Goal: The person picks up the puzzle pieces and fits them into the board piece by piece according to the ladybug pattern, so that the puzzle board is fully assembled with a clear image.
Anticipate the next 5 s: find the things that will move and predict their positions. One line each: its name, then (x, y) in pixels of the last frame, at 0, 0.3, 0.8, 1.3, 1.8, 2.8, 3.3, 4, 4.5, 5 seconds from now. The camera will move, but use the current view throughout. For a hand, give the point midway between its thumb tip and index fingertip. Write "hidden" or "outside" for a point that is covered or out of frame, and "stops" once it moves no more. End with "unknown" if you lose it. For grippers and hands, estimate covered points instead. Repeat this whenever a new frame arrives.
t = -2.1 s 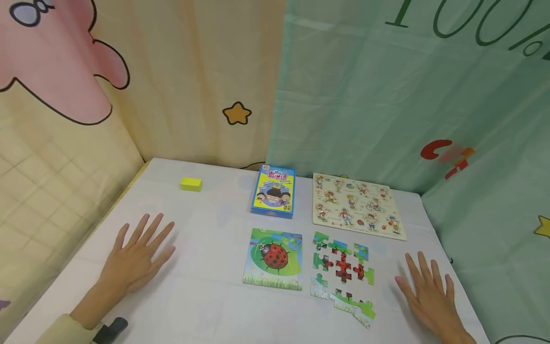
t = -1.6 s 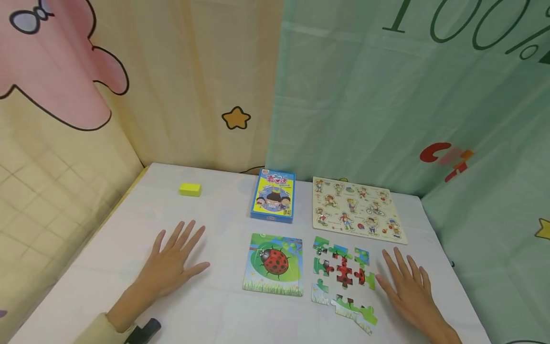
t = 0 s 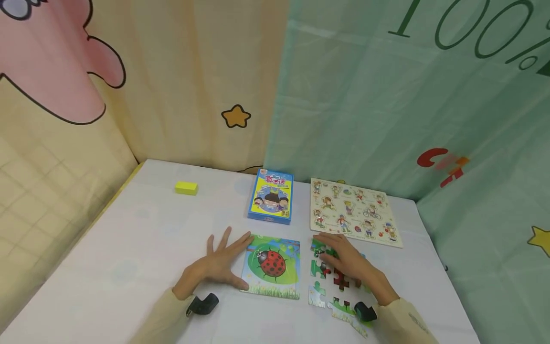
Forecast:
green corner puzzle piece: (318, 247) (318, 247) (319, 246) (303, 247) (280, 244) (257, 243) stops
right hand: (316, 249) (315, 249) (315, 251) (303, 248) (281, 248) (257, 251) (255, 252) (258, 249) (284, 243) (313, 249)

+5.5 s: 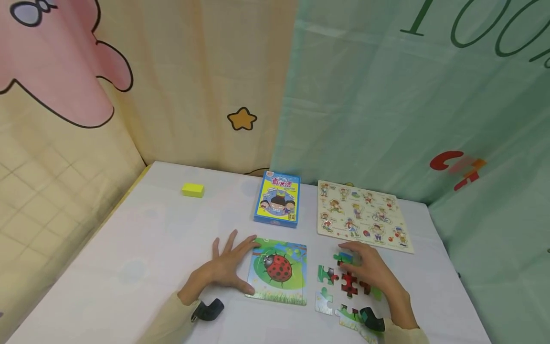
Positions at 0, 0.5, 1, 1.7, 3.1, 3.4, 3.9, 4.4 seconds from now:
blue-green edge puzzle piece: (345, 258) (345, 258) (345, 257) (344, 257) (305, 253) (294, 252) (284, 251) (280, 249)
right hand: (339, 257) (339, 259) (339, 259) (336, 261) (295, 256) (286, 257) (275, 257) (273, 257)

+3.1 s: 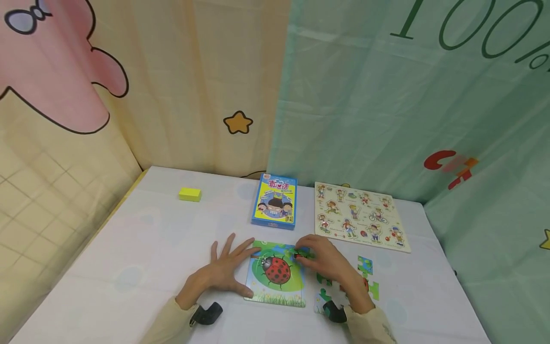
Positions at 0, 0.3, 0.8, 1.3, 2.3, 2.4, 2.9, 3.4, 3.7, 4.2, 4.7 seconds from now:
blue-green edge puzzle piece: (303, 254) (292, 253) (282, 252) stops
right hand: (293, 257) (284, 258) (274, 259) (271, 259) (272, 259) (276, 257) (317, 258) (351, 263) (359, 267) stops

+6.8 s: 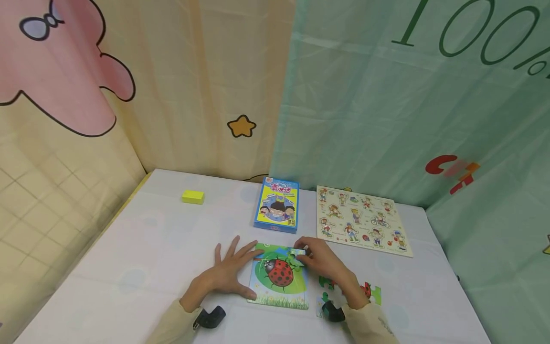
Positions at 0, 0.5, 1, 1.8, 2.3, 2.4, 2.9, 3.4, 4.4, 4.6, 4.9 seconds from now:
right hand: (293, 255) (292, 255) (292, 253) (288, 256) (289, 259) (289, 259) (289, 259) (288, 260) (322, 274) (324, 276) (326, 279)

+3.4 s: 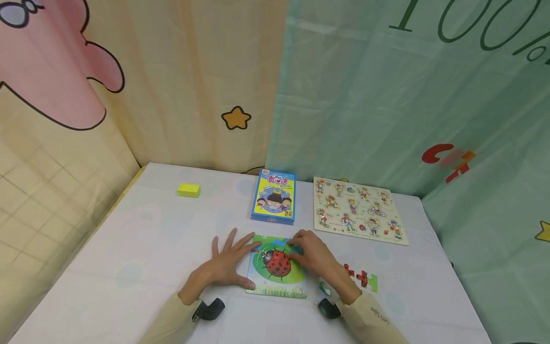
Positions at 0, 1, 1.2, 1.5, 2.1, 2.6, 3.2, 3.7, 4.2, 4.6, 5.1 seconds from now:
green puzzle piece with ladybug head: (324, 270) (324, 270) (324, 270) (325, 268) (324, 267) (305, 261) (277, 261) (264, 260) stops
right hand: (286, 252) (319, 265) (322, 268) (323, 271) (321, 273) (305, 266) (274, 266) (263, 265) (261, 269) (261, 267) (269, 270)

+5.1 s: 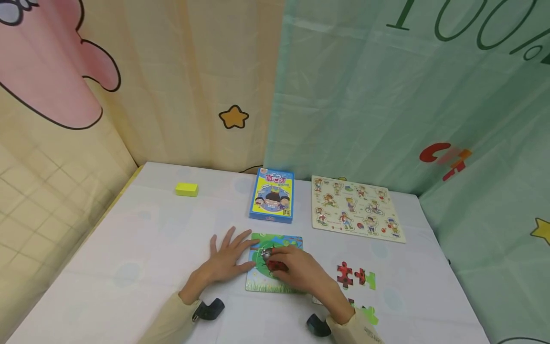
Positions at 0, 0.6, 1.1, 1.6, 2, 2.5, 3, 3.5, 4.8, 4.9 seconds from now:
red spotted puzzle piece: (345, 274) (345, 274) (345, 274) (345, 274) (345, 276) (345, 277) (325, 267) (296, 264) (276, 261) (276, 261)
right hand: (268, 269) (308, 270) (336, 275) (343, 278) (340, 280) (340, 281) (321, 272) (292, 268) (271, 266) (271, 267)

